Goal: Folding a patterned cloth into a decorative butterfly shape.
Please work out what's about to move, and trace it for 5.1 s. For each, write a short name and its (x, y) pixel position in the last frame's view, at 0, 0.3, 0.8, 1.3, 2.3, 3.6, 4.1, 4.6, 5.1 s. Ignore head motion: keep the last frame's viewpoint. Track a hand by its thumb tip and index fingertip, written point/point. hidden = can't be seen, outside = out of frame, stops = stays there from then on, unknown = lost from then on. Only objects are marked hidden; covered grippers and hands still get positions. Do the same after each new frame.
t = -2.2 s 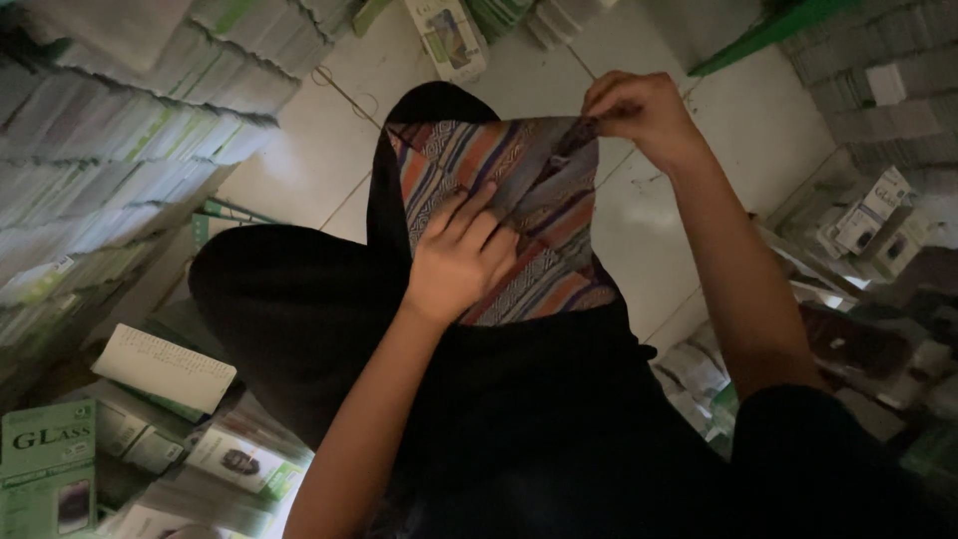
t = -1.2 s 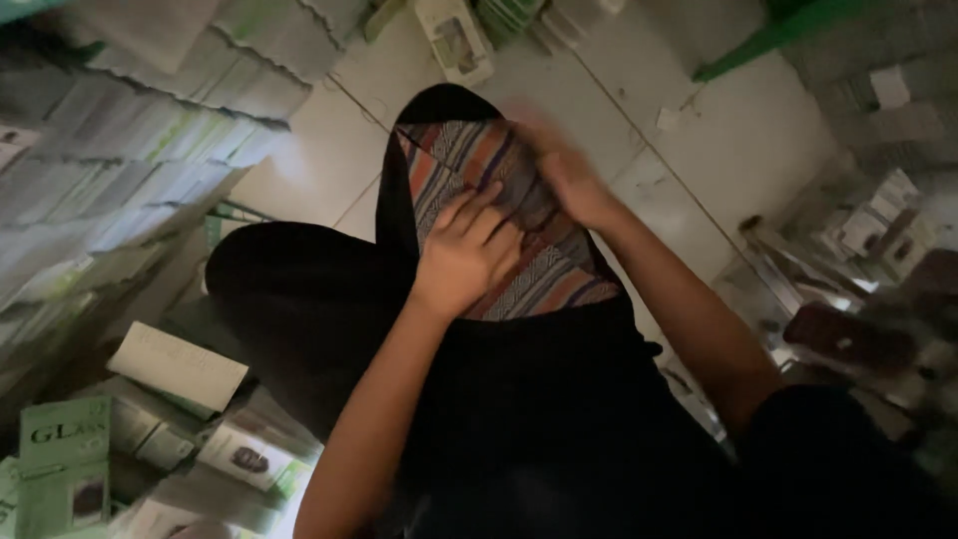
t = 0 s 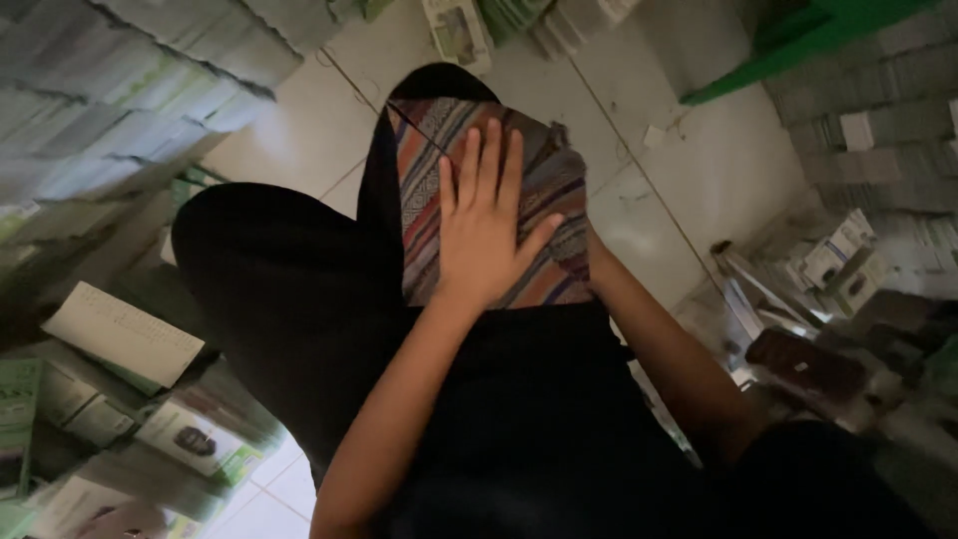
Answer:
striped patterned cloth: (494, 202) (478, 174) (492, 123) (449, 185) (436, 190) (471, 186) (472, 191) (475, 191) (461, 199)
left hand: (559, 208)/(514, 133) (489, 177)/(466, 128) (453, 197)/(469, 174) (409, 194)/(429, 142) (404, 259)/(442, 216) (386, 185)/(341, 158) (355, 124)/(339, 89) (367, 110)/(359, 101) (543, 94)/(511, 101)
right hand: (556, 179)/(529, 162) (508, 204)/(481, 152) (397, 145)/(456, 74) (373, 219)/(386, 127) (413, 206)/(393, 158) (544, 95)/(525, 102) (538, 86)/(532, 75) (557, 73)/(545, 66) (564, 265)/(574, 221)

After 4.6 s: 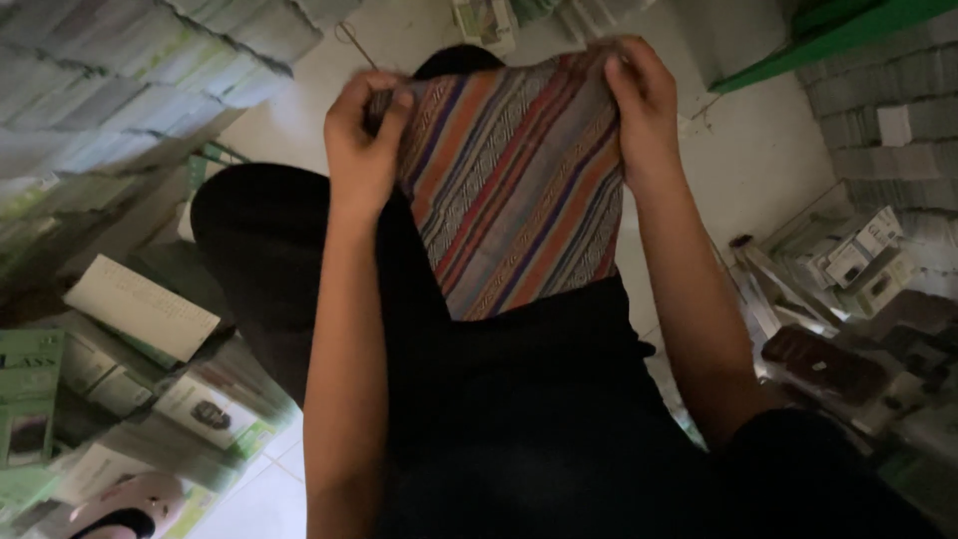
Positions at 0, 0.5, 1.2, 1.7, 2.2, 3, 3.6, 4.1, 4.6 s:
striped patterned cloth: (515, 183) (498, 190) (492, 180) (486, 176) (489, 176) (482, 155) stops
left hand: (408, 96)/(400, 86) (588, 81)/(553, 87) (542, 39)/(530, 37) (434, 288)/(465, 242) (449, 305)/(463, 272) (495, 191)/(488, 166) (512, 204)/(514, 178) (534, 227)/(538, 173) (519, 251)/(537, 207)
right hand: (609, 59)/(594, 50) (605, 263)/(618, 217) (606, 253)/(610, 244) (616, 228)/(608, 209) (494, 300)/(496, 283) (542, 209)/(561, 213) (547, 194)/(563, 167) (618, 201)/(589, 185) (603, 224)/(589, 207)

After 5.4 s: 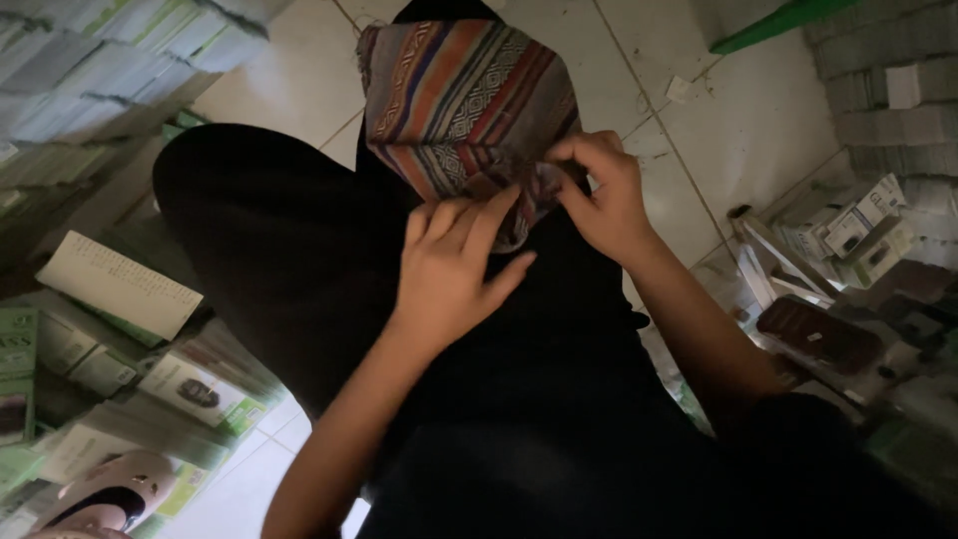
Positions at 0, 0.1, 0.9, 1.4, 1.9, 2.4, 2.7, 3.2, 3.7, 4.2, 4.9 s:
striped patterned cloth: (473, 123) (472, 121) (477, 122) (476, 119) (483, 136) (479, 140) (463, 151) (459, 137) (457, 122) (462, 121) (466, 117)
left hand: (521, 252)/(511, 195) (524, 237)/(511, 186) (525, 278)/(523, 256) (528, 267)/(524, 253) (496, 181)/(489, 101) (475, 202)/(483, 171) (407, 290)/(417, 279) (483, 202)/(485, 151) (482, 182)/(470, 162) (484, 181)/(480, 159) (484, 182)/(501, 161)
right hand: (561, 174)/(554, 158) (554, 158)/(556, 144) (562, 203)/(577, 189) (548, 172)/(554, 164) (590, 224)/(570, 202) (598, 244)/(575, 239) (587, 250)/(570, 241) (531, 194)/(522, 169) (513, 166)/(513, 155) (532, 163)/(530, 153) (492, 253)/(494, 240)

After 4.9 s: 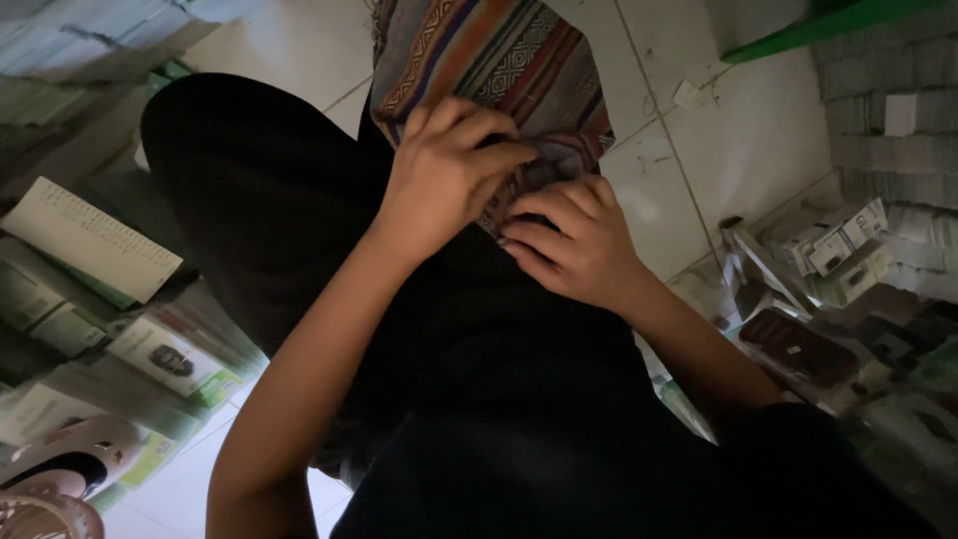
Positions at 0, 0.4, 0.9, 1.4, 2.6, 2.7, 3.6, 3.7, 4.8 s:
striped patterned cloth: (494, 102) (493, 100) (495, 100) (488, 111) (490, 125) (485, 122) (486, 115) (484, 114) (497, 112)
left hand: (505, 172)/(526, 151) (502, 170)/(525, 150) (507, 167)/(524, 142) (476, 221)/(468, 200) (494, 210)/(499, 180) (497, 203)/(500, 167) (503, 233)/(507, 190) (508, 243)/(505, 186) (532, 242)/(512, 171)
right hand: (506, 245)/(510, 232) (503, 248)/(528, 234) (526, 242)/(533, 226) (564, 202)/(573, 187) (540, 198)/(528, 170) (535, 191)/(535, 164) (520, 277)/(508, 261) (553, 212)/(546, 201) (573, 61)/(575, 31)

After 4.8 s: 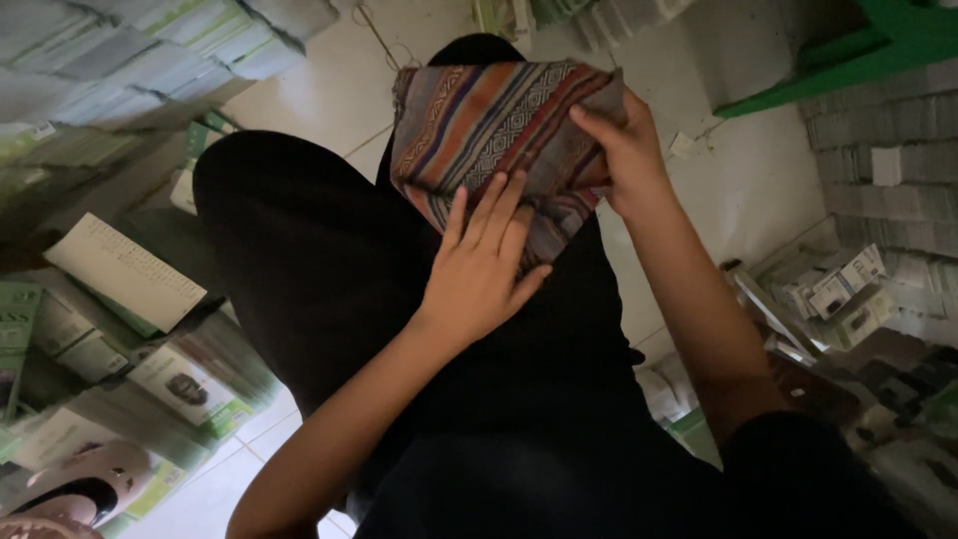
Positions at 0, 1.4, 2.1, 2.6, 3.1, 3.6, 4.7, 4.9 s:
striped patterned cloth: (509, 153) (481, 161) (482, 165) (485, 173) (481, 174) (487, 171) (492, 180) (490, 181)
left hand: (541, 271)/(523, 206) (531, 223)/(523, 180) (521, 220)/(523, 191) (439, 98)/(421, 63) (444, 136)/(436, 91) (446, 142)/(435, 81) (498, 178)/(494, 151) (483, 186)/(482, 146)
right hand: (578, 108)/(579, 83) (557, 192)/(541, 175) (546, 200)/(550, 128) (532, 202)/(524, 151) (532, 199)/(521, 150) (528, 190)/(519, 141) (523, 187)/(513, 141) (523, 186)/(509, 146)

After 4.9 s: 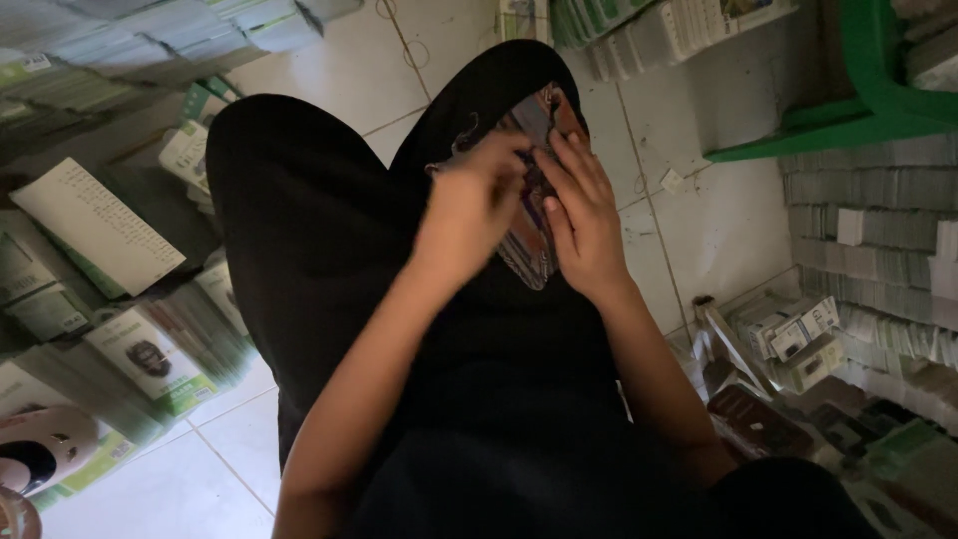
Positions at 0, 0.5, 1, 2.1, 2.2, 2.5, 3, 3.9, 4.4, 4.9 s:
striped patterned cloth: (518, 183) (520, 179) (524, 176) (537, 174) (539, 171) (547, 172) (534, 172) (538, 177) stops
left hand: (511, 186)/(518, 146) (463, 187)/(452, 142) (542, 138)/(563, 80) (587, 178)/(577, 94) (587, 174)/(577, 92) (583, 162)/(586, 95) (562, 167)/(589, 97) (570, 165)/(582, 98) (575, 186)/(581, 170) (574, 217)/(570, 187)
right hand: (549, 193)/(541, 151) (555, 189)/(543, 149) (556, 188)/(543, 159) (648, 178)/(627, 166) (659, 181)/(640, 182) (610, 210)/(606, 161) (576, 198)/(578, 184) (596, 198)/(595, 175) (626, 199)/(617, 194) (622, 210)/(614, 194)

